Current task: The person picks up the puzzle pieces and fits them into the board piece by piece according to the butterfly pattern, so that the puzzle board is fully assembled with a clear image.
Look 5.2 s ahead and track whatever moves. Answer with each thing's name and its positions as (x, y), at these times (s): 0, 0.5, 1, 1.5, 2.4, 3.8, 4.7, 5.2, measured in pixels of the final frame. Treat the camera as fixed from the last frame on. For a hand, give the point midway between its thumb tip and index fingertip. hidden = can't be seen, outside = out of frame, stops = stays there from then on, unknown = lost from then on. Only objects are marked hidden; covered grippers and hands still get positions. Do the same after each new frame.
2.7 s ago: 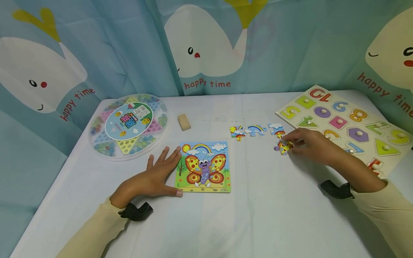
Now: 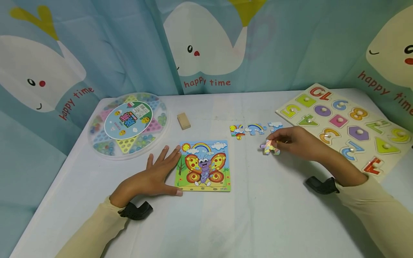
butterfly wing puzzle piece: (269, 147) (260, 148) (250, 148) (238, 151) (219, 160) (217, 163) stops
right hand: (279, 143) (270, 144) (259, 145) (247, 147) (228, 153) (222, 160) stops

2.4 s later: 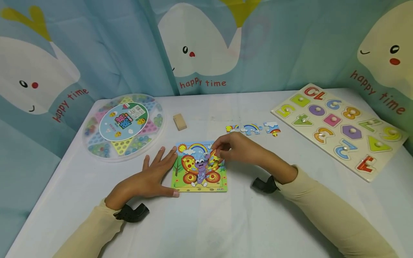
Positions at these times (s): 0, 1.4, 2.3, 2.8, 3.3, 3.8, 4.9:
right hand: (224, 154) (218, 160) (219, 163) (219, 162) (228, 146) (236, 131) (238, 128)

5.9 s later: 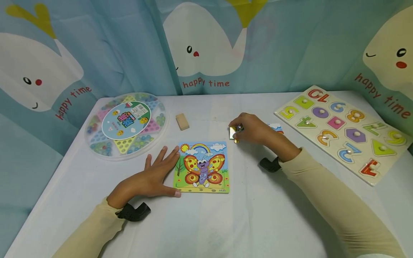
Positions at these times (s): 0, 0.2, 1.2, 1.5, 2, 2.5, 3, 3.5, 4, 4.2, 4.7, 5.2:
yellow sun puzzle piece: (233, 133) (235, 133) (230, 133) (226, 133) (214, 138) (204, 140) (194, 145) (186, 149) stops
right hand: (240, 131) (243, 128) (239, 125) (234, 126) (222, 131) (212, 134) (201, 138) (193, 143) (191, 147) (191, 147) (193, 146) (192, 151)

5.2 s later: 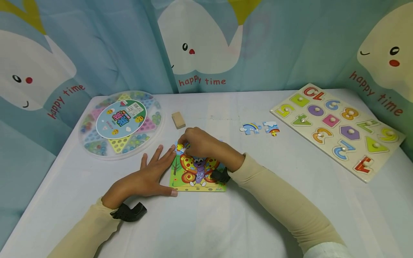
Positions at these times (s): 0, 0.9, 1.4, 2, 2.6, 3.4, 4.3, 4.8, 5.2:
right hand: (189, 149) (190, 151) (192, 145) (203, 136) (219, 130) (245, 123) (259, 122) (257, 125) (256, 126)

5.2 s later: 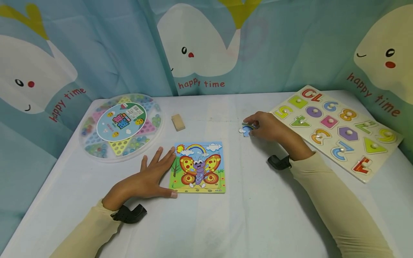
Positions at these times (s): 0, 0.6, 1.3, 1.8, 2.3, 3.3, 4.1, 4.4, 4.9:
blue rainbow puzzle piece: (247, 130) (247, 129) (246, 129) (240, 130) (235, 132) (219, 133) (204, 139) (199, 145) (196, 151)
right hand: (255, 127) (256, 123) (254, 122) (248, 122) (243, 125) (229, 127) (213, 132) (209, 138) (204, 146)

